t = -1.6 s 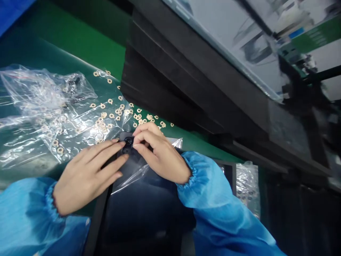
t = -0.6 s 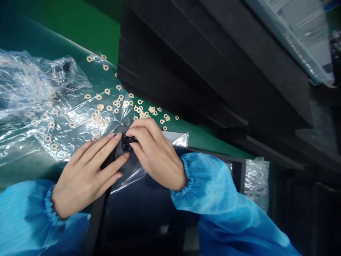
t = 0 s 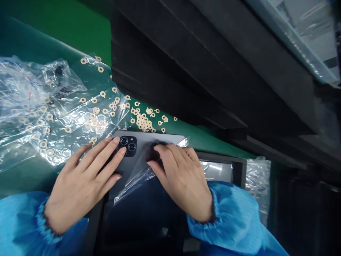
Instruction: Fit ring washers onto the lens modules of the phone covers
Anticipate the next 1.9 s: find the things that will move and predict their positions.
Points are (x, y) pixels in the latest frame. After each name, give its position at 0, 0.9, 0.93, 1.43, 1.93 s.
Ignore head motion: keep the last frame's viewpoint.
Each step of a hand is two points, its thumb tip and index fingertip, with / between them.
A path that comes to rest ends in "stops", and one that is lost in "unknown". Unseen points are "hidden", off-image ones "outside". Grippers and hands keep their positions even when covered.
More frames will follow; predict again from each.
left hand: (118, 172)/(126, 149) (156, 200)/(160, 183) (155, 203)/(160, 184) (148, 163)/(156, 152) (147, 159)/(141, 169)
right hand: (152, 159)/(154, 150) (123, 245)/(149, 248) (120, 248)/(147, 247) (118, 251)/(129, 238) (112, 232)/(126, 223)

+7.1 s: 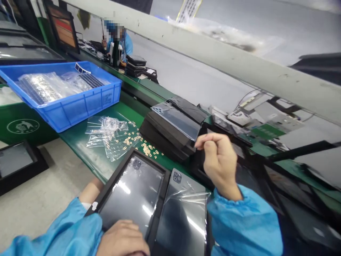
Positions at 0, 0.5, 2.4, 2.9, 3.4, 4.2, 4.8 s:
left hand: (142, 249)/(144, 243) (99, 216)/(101, 215) unknown
right hand: (207, 141)/(201, 144) (196, 189)/(195, 198) (184, 175)/(181, 174) (182, 174)/(179, 174) (183, 174)/(181, 175) (199, 185)/(203, 180) (203, 180)/(200, 179)

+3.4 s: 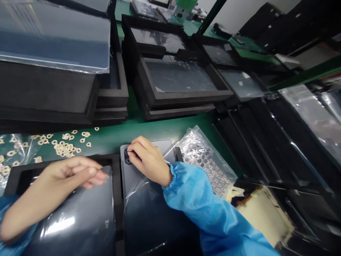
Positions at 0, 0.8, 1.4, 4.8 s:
left hand: (102, 166)/(102, 168) (128, 153)/(122, 156) (138, 152)/(136, 156) (82, 185)/(79, 182)
right hand: (132, 150)/(130, 154) (156, 150)/(156, 140) (156, 138)/(153, 140) (136, 137)/(131, 135)

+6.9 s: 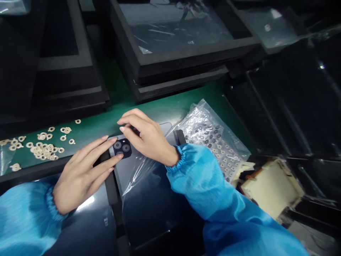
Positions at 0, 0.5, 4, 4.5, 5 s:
right hand: (123, 128)/(119, 129) (123, 127)/(118, 130) outside outside unknown

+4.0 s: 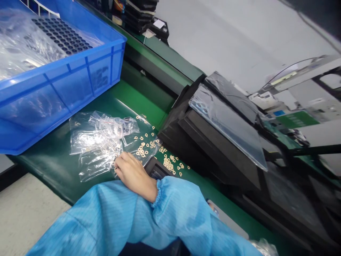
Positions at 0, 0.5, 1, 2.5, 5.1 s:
right hand: (117, 168)/(116, 170) (119, 169)/(120, 174) (261, 234)/(256, 235) (249, 226)/(247, 230) (210, 216)/(200, 198)

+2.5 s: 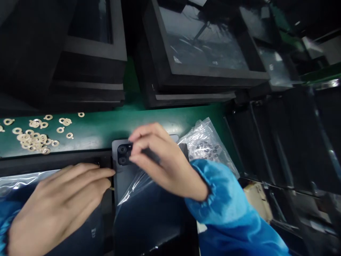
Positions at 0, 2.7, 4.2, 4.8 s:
right hand: (129, 162)/(130, 167) (4, 248)/(2, 213) unknown

